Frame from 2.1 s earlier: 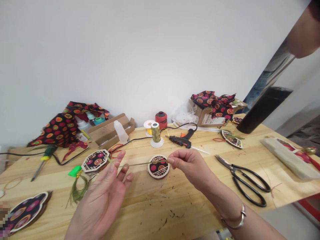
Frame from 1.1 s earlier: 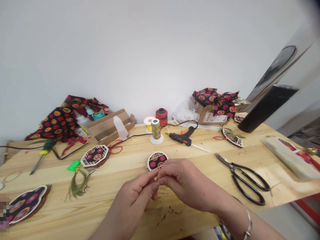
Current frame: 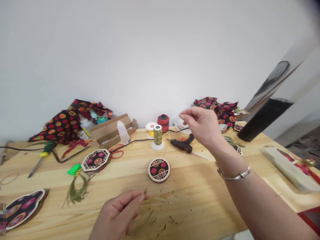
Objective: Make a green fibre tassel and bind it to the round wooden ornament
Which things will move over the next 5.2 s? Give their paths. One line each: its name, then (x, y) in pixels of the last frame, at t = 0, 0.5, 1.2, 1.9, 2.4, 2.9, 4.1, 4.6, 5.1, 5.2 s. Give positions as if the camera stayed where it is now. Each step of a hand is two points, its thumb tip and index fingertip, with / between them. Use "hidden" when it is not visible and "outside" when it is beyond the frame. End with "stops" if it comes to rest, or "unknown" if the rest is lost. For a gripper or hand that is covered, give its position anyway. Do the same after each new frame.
green fibre bundle: (145, 208) (145, 211) (144, 215) (145, 214) (143, 215) (144, 217) (147, 219) stops
black-handled scissors: (244, 183) (244, 183) (244, 183) (244, 183) (244, 183) (239, 182) (177, 209) stops
black hot glue gun: (184, 144) (184, 144) (183, 144) (184, 144) (195, 145) stops
thin binding thread: (173, 132) (170, 149) (165, 192) stops
right hand: (182, 116)/(180, 119) (168, 231)/(152, 229) (189, 149)/(186, 140) (189, 148)/(185, 144) (207, 156)/(204, 147) (253, 196)/(247, 185) (181, 213)/(172, 236) (179, 219)/(172, 237) stops

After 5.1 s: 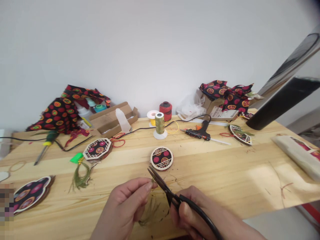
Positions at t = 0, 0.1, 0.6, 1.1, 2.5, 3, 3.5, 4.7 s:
green fibre bundle: (149, 209) (149, 209) (130, 204) (138, 204) (144, 205) (165, 184) (150, 204) (149, 207)
black-handled scissors: (180, 202) (180, 201) (199, 208) (215, 195) (238, 172) stops
thin binding thread: (171, 181) (171, 181) (171, 181) (171, 181) (174, 181) (171, 178) (165, 181) (162, 177)
left hand: (154, 183)/(155, 192) (154, 184)/(155, 191) (134, 172)/(135, 172) (137, 173)/(138, 172) (149, 179)/(152, 181) (165, 181)/(166, 180) (157, 176)/(158, 174) (158, 180)/(160, 177)
right hand: (182, 211)/(177, 223) (182, 209)/(177, 222) (211, 225)/(210, 220) (223, 206)/(220, 195) (187, 176)/(186, 182) (179, 172)/(170, 173) (170, 183)/(171, 192) (165, 177)/(167, 185)

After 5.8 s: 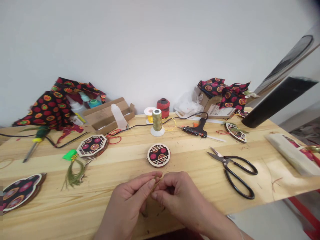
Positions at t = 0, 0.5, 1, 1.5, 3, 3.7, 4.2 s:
green fibre bundle: (146, 205) (147, 206) (148, 204) (154, 199) (157, 189) (155, 205) (151, 186)
left hand: (158, 180)/(160, 176) (158, 180)/(161, 176) (157, 178)/(159, 175) (162, 183)/(165, 191) (161, 181)/(160, 194) (163, 187)/(167, 187) (147, 172)/(150, 160)
right hand: (158, 193)/(163, 205) (157, 193)/(159, 206) (161, 182)/(160, 180) (158, 190)/(156, 183) (167, 164)/(160, 171) (159, 181)/(163, 189) (155, 174)/(146, 164)

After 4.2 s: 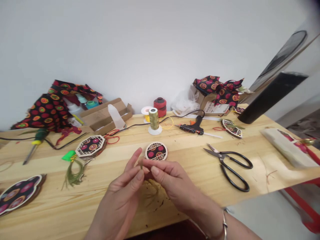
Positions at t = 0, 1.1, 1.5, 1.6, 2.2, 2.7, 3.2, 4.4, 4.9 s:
green fibre bundle: (147, 181) (147, 171) (149, 171) (147, 171) (153, 182) (157, 186) (156, 180) (141, 196) (134, 196)
black-handled scissors: (228, 163) (228, 163) (228, 163) (228, 163) (228, 163) (228, 163) (228, 163) (226, 162) (208, 187)
left hand: (143, 169)/(146, 158) (133, 165)/(131, 168) (133, 168)/(134, 168) (127, 168)/(131, 166) (144, 178)/(150, 166) (155, 189)/(165, 176) (150, 187)/(160, 182) (146, 173)/(150, 177) (144, 168)/(149, 171)
right hand: (151, 170)/(141, 161) (167, 169)/(169, 179) (170, 166)/(171, 176) (170, 168)/(172, 179) (160, 183)/(165, 198) (161, 181)/(158, 195) (161, 179)/(159, 188) (236, 172)/(231, 157) (201, 192)/(197, 188)

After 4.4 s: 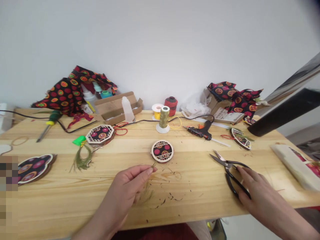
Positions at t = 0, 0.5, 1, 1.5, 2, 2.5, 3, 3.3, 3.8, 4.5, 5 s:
green fibre bundle: (147, 190) (141, 189) (139, 186) (145, 192) (147, 192) (142, 191) (138, 188) (138, 189) (141, 193) (142, 189) (151, 159)
black-handled scissors: (233, 171) (217, 193) (197, 190) (174, 187) (177, 187) (178, 188) (192, 208) (231, 170) stops
thin binding thread: (167, 175) (167, 175) (167, 175) (167, 175) (167, 175) (167, 175) (167, 175) (167, 175) (171, 173) (158, 176) (149, 156)
left hand: (154, 169)/(156, 173) (153, 164)/(157, 167) (151, 158)/(155, 160) (157, 165)/(162, 169) (159, 168)/(163, 174) (150, 163)/(154, 166) (138, 156)/(141, 157) (141, 157)/(144, 158) (145, 158)/(148, 159) (143, 162)/(148, 161) (152, 158)/(152, 164)
right hand: (241, 183)/(237, 167) (207, 197)/(202, 192) unknown

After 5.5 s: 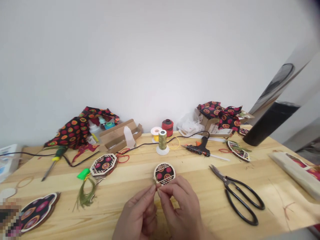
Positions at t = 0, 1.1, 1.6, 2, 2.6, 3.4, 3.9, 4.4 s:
green fibre bundle: (155, 185) (159, 189) (159, 187) (160, 188) (163, 217) (167, 204) (168, 219) (168, 211)
thin binding thread: (158, 189) (160, 189) hidden hidden hidden hidden (168, 197) hidden
left hand: (157, 186)/(153, 198) (160, 190)/(154, 202) (162, 188)/(158, 201) (161, 188)/(162, 199) (167, 192)/(169, 203) (165, 196)/(174, 204) (168, 198)/(174, 205) (169, 202)/(174, 209)
right hand: (166, 189)/(160, 194) (166, 193)/(161, 195) (167, 194)/(161, 193) (167, 195)/(162, 194) (162, 198)/(160, 192) (167, 190)/(174, 197) (167, 188)/(173, 195) (166, 191)/(169, 196)

